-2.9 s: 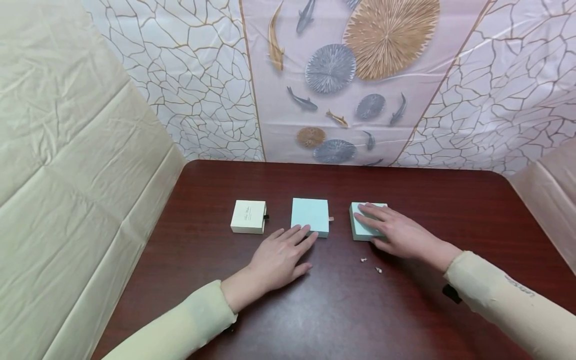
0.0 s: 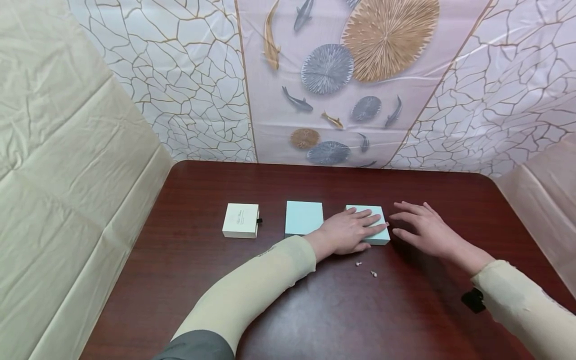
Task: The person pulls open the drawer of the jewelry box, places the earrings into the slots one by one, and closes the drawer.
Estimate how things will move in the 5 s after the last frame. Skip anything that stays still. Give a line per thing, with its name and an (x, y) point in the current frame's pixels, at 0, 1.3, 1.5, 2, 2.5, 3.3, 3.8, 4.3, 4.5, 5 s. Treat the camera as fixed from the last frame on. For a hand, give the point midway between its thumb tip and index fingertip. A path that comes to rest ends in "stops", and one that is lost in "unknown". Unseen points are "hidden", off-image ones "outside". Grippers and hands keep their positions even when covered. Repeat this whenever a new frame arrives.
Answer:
right hand: (396, 224) (391, 225) (391, 226) (393, 225) (396, 226) (410, 226) (411, 227) (413, 234) (410, 241) (397, 252)

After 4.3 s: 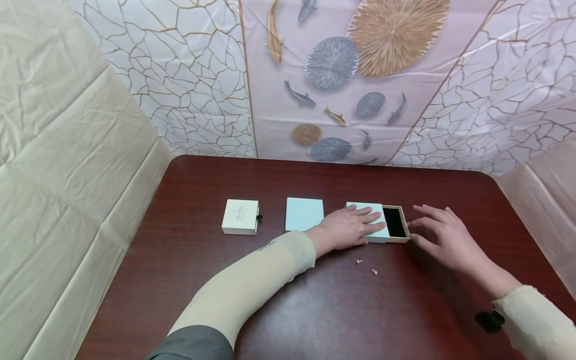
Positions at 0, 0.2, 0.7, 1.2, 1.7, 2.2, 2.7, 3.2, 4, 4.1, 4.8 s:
right hand: (414, 233) (412, 239) (399, 250) (386, 259) (378, 265) (373, 263) (367, 263) (363, 265) (369, 266) (370, 265) (379, 256)

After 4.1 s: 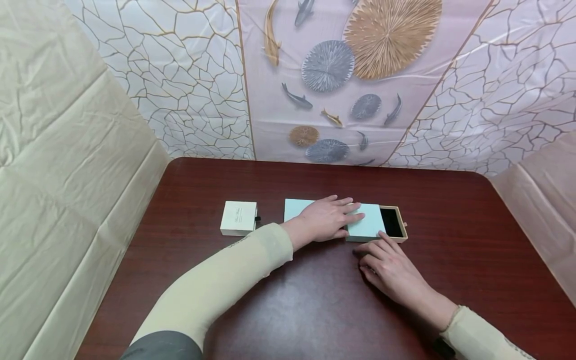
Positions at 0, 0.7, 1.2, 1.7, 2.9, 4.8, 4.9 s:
small stud earring: hidden hidden (384, 234) (391, 220) (393, 211) stops
right hand: (367, 265) (377, 256) (390, 237) (396, 219) stops

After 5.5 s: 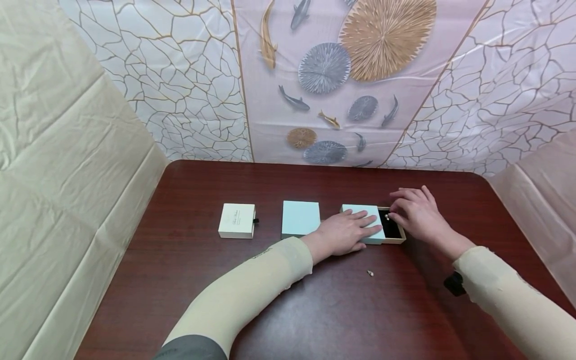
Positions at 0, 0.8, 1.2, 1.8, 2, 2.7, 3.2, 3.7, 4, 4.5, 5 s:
right hand: (395, 214) (402, 239) (398, 252) (386, 269) (382, 271) (373, 269) (371, 268) (374, 267) (376, 267) (384, 265) (397, 246)

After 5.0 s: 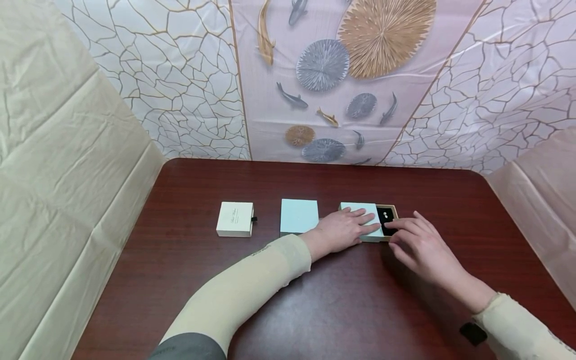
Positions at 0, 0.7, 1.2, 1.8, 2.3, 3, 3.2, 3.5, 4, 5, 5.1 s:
right hand: (396, 244) (400, 229) (397, 226) (394, 226) (393, 226) (394, 225) (394, 225) (394, 223) (404, 217) (400, 224) (400, 223)

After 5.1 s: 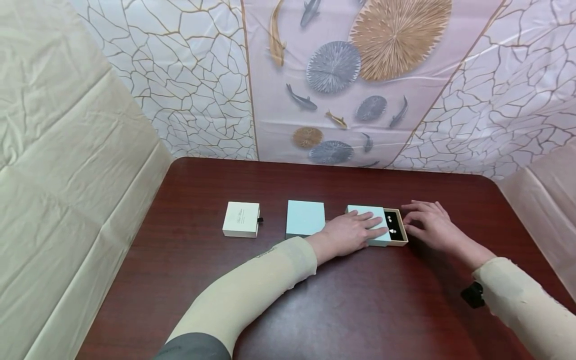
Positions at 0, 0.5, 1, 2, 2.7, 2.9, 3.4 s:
right hand: (408, 228) (404, 227) (401, 227) (395, 227) (391, 226) (394, 224) (404, 215)

